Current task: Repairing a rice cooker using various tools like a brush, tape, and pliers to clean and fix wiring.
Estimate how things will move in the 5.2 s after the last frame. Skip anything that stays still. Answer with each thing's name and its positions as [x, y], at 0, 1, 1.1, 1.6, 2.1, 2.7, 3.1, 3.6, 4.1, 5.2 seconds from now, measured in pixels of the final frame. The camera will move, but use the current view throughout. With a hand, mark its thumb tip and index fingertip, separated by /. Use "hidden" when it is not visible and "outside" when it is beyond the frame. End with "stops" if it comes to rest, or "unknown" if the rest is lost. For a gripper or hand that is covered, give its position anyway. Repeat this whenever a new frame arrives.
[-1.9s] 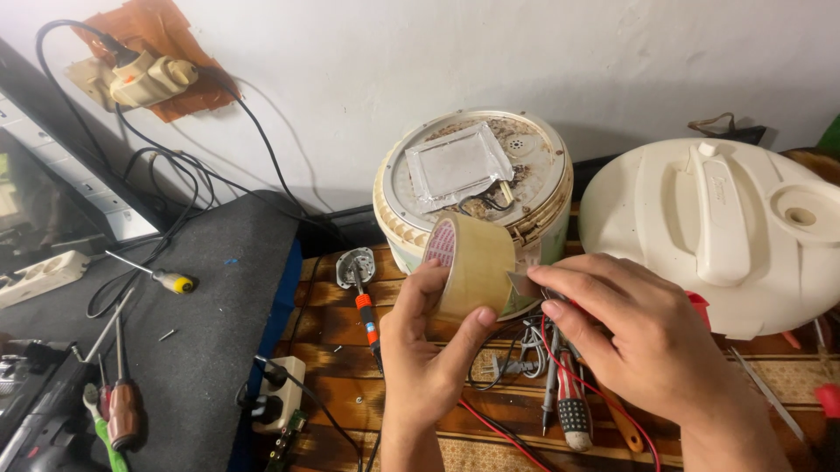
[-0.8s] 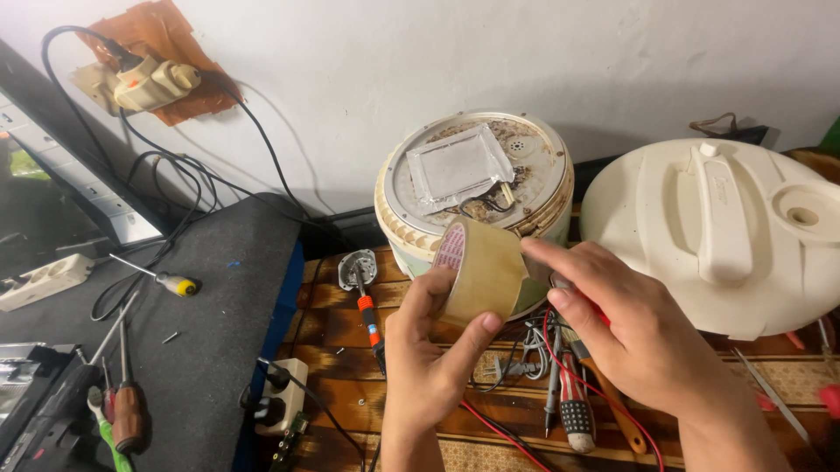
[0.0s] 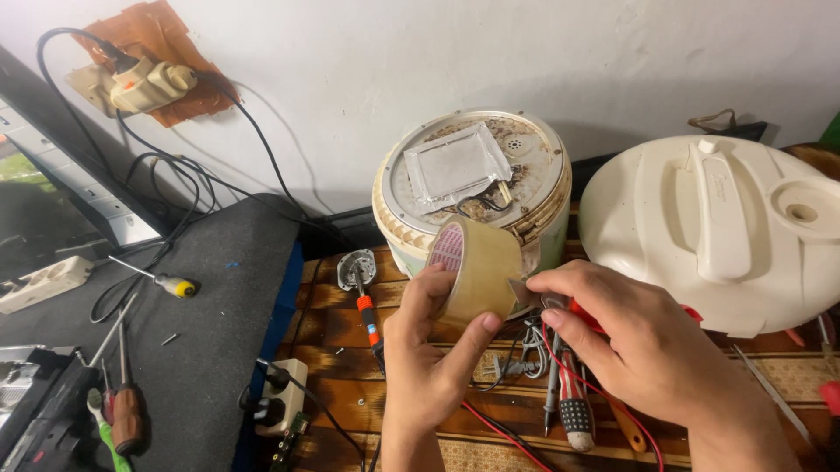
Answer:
roll of clear packing tape: [476, 270] [471, 270] [472, 270] [472, 269] [457, 263] [473, 271] [474, 272] [473, 271] [472, 271] [485, 284]
red utility knife: [591, 313] hidden hidden [556, 285] [607, 315] [572, 317] [567, 311] hidden hidden [554, 288]
left hand: [491, 316]/[465, 290] [490, 316]/[461, 290] [490, 316]/[461, 290] [490, 313]/[462, 288] [480, 306]/[448, 280] [490, 317]/[461, 289] [493, 318]/[467, 290] [494, 316]/[468, 288] [492, 314]/[467, 285] [520, 326]/[495, 302]
right hand: [546, 320]/[533, 289] [544, 312]/[505, 267] [545, 311]/[507, 267] [551, 295]/[518, 248] [566, 319]/[551, 274] [537, 322]/[536, 299] [532, 314]/[531, 290] [532, 310]/[502, 267] [545, 302]/[515, 256] [545, 286]/[547, 286]

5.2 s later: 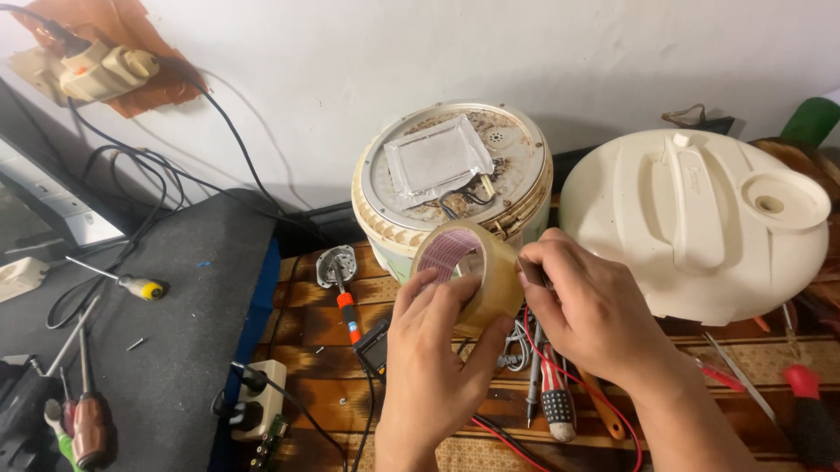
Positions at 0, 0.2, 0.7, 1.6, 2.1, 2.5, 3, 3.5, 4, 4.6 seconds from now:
roll of clear packing tape: [470, 275] [473, 274] [473, 274] [514, 272] [496, 273] [481, 281] [483, 302] [481, 295] [474, 294] [490, 292]
red utility knife: [538, 278] [547, 273] [568, 288] [583, 299] [603, 276] [589, 308] [567, 304] [559, 280] [552, 290] [557, 269]
left hand: [506, 316]/[481, 293] [508, 321]/[481, 289] [502, 321]/[475, 290] [536, 326]/[508, 297] [513, 317]/[501, 308] [497, 318]/[490, 304] [480, 299]/[490, 291] [480, 292]/[489, 282] [490, 300]/[479, 306] [498, 305]/[487, 315]
right hand: [529, 276]/[532, 276] [528, 269]/[531, 273] [520, 278]/[519, 265] [569, 235]/[558, 257] [567, 273]/[549, 249] [530, 297]/[526, 276] [518, 296]/[514, 290] [520, 274]/[505, 265] [508, 294]/[509, 273] [525, 257]/[528, 263]

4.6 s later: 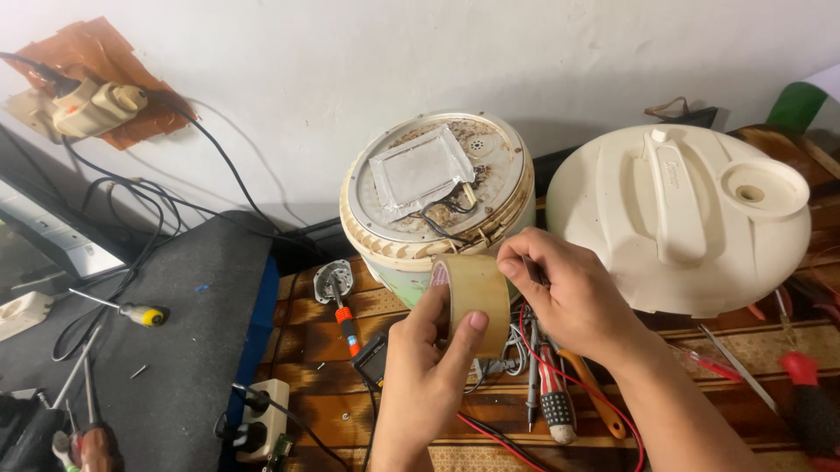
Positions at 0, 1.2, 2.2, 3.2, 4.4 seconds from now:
roll of clear packing tape: [472, 302] [467, 304] [468, 302] [480, 296] [543, 331]
red utility knife: [537, 274] [539, 282] [549, 277] [547, 274] [606, 274]
left hand: [480, 314]/[472, 324] [477, 318]/[469, 323] [474, 316]/[470, 317] [490, 322]/[479, 324] [548, 391]/[520, 383]
right hand: [505, 265]/[509, 270] [500, 279]/[504, 279] [500, 288]/[487, 270] [500, 263]/[506, 281] [574, 218]/[575, 233]

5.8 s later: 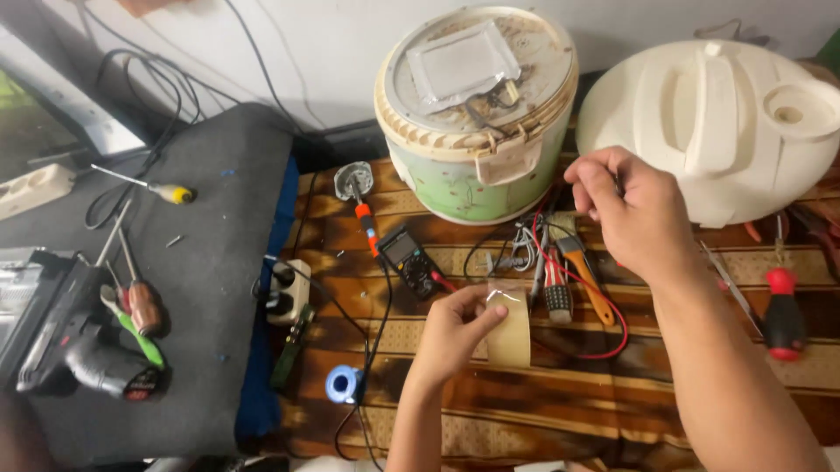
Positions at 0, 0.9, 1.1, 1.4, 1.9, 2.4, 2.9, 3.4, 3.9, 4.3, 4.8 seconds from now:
roll of clear packing tape: [507, 328] [513, 365] [513, 373] [515, 372] [502, 377] [511, 288] [509, 293] [516, 275] [517, 278] [522, 274] [528, 272]
red utility knife: [616, 187] [609, 312] [609, 316] [612, 320] [549, 333] [567, 300] [583, 302] [577, 279] [577, 281] [587, 282] [584, 283]
left hand: [502, 311]/[503, 299] [504, 330]/[490, 304] [502, 327]/[488, 301] [508, 324]/[501, 302] [518, 419]/[523, 405] [484, 350]/[473, 331] [506, 283]/[506, 287] [471, 301]/[460, 287] [500, 318]/[499, 318] [506, 319]/[506, 321] [524, 322]/[525, 326]
right hand: [585, 175]/[571, 192] [595, 324]/[609, 304] [595, 324]/[609, 304] [597, 327]/[610, 304] [520, 345]/[525, 307] [532, 302]/[541, 275] [548, 304]/[548, 274] [541, 274]/[546, 242] [544, 274]/[553, 249] [551, 271]/[576, 264] [548, 274]/[575, 269]

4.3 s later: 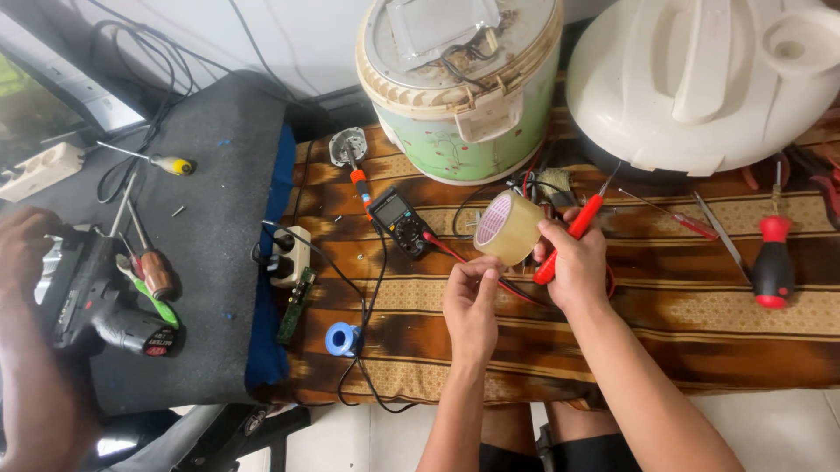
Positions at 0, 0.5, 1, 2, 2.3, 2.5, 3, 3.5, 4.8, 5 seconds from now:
roll of clear packing tape: [509, 227] [515, 224] [509, 234] [501, 235] [525, 243] stops
red utility knife: [575, 232] [568, 233] [564, 244] [536, 223] [554, 257] [536, 276] [532, 277] [530, 292] [551, 345] [623, 292]
left hand: [491, 270]/[492, 272] [504, 272]/[505, 275] [476, 293]/[477, 298] [475, 267]/[479, 272] [485, 254]/[487, 259] [491, 249]/[492, 250] [495, 248]/[498, 250] [493, 248]/[497, 248] [476, 250]/[474, 262] [479, 263]/[479, 269]
right hand: [539, 223]/[564, 215] [535, 225]/[563, 219] [531, 244]/[547, 232] [515, 235]/[526, 195] [542, 247]/[537, 239] [526, 264]/[527, 263] [521, 268]/[527, 228] [518, 282]/[519, 241] [547, 322]/[536, 277] [621, 269]/[612, 239]

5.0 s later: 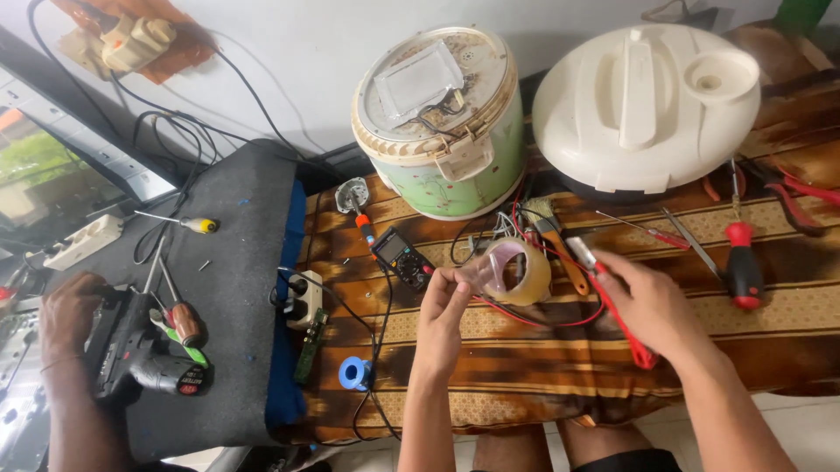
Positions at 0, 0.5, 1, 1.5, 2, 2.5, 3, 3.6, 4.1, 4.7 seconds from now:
red utility knife: [613, 304] [633, 274] stops
strip of clear tape: [479, 271] [502, 272] [492, 267] [515, 262] [525, 261] [535, 268] [554, 267] [542, 274] [542, 270] [595, 245]
left hand: [466, 282]/[468, 288] [489, 290]/[490, 290] [500, 286]/[477, 277] [536, 271]/[496, 260] [537, 276]/[501, 262] [547, 311]/[531, 278] [467, 332]/[446, 299] [462, 323]/[431, 288] [456, 358]/[420, 330] [515, 306]/[509, 289]
right hand: [601, 280]/[591, 255] [560, 259]/[544, 254] [551, 251]/[544, 248] [542, 268]/[533, 256] [574, 259]/[543, 252] [554, 261]/[544, 264] [565, 252]/[558, 255] [556, 256]/[550, 260] [553, 257]/[550, 261] [595, 239]/[598, 236]

